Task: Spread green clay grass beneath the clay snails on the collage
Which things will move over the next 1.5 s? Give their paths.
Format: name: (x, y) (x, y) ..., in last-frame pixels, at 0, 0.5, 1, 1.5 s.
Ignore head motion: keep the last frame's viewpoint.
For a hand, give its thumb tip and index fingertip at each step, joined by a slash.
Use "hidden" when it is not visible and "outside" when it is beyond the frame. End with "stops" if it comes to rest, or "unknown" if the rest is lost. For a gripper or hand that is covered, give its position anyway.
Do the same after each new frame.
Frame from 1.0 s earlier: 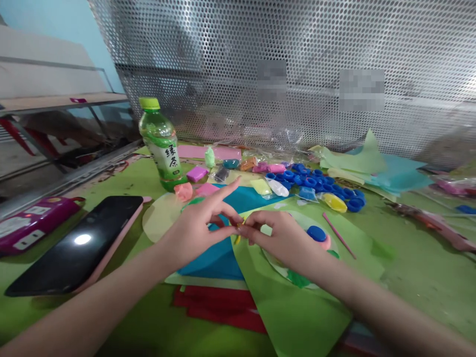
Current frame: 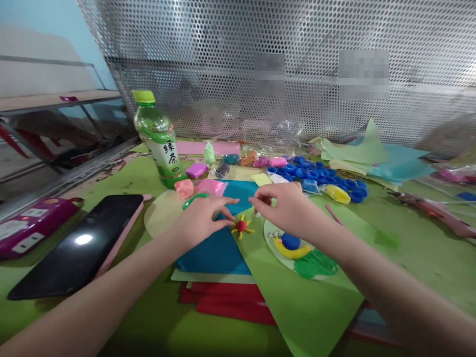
left hand: (232, 219)/(240, 200) (225, 221)/(235, 201) (227, 221)/(235, 185) (222, 219)/(240, 191)

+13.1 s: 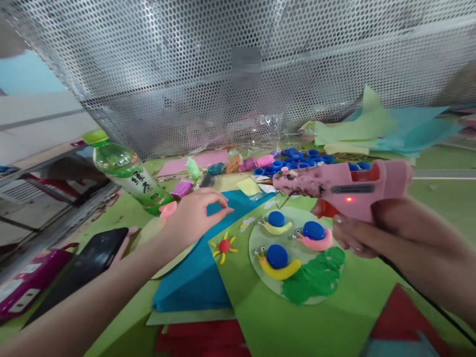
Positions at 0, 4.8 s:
pink hot glue gun: (351, 188) (282, 200)
left hand: (232, 208)/(227, 207) (205, 209)/(202, 194)
right hand: (334, 216)/(327, 212) (268, 219)/(267, 211)

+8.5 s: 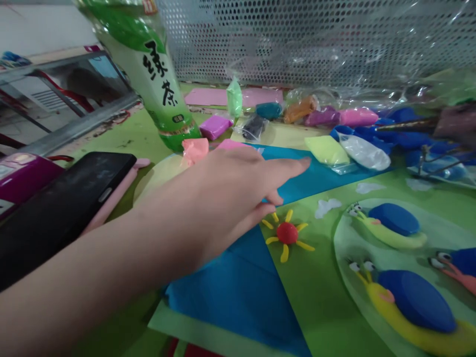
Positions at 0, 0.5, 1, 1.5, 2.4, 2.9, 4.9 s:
left hand: (273, 200)/(305, 174) (269, 214)/(336, 149) (264, 212)/(352, 148) (261, 221)/(351, 142) (253, 212)/(335, 120) (256, 219)/(320, 138) unknown

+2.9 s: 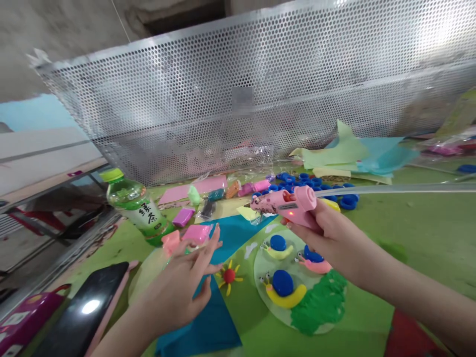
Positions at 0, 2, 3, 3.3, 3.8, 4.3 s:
pink hot glue gun: (289, 204) hidden (399, 209) stops
left hand: (206, 275)/(216, 231) (168, 291)/(169, 293) (244, 257)/(238, 253) (239, 241)/(233, 242) (243, 242)/(233, 240) (241, 251)/(232, 254)

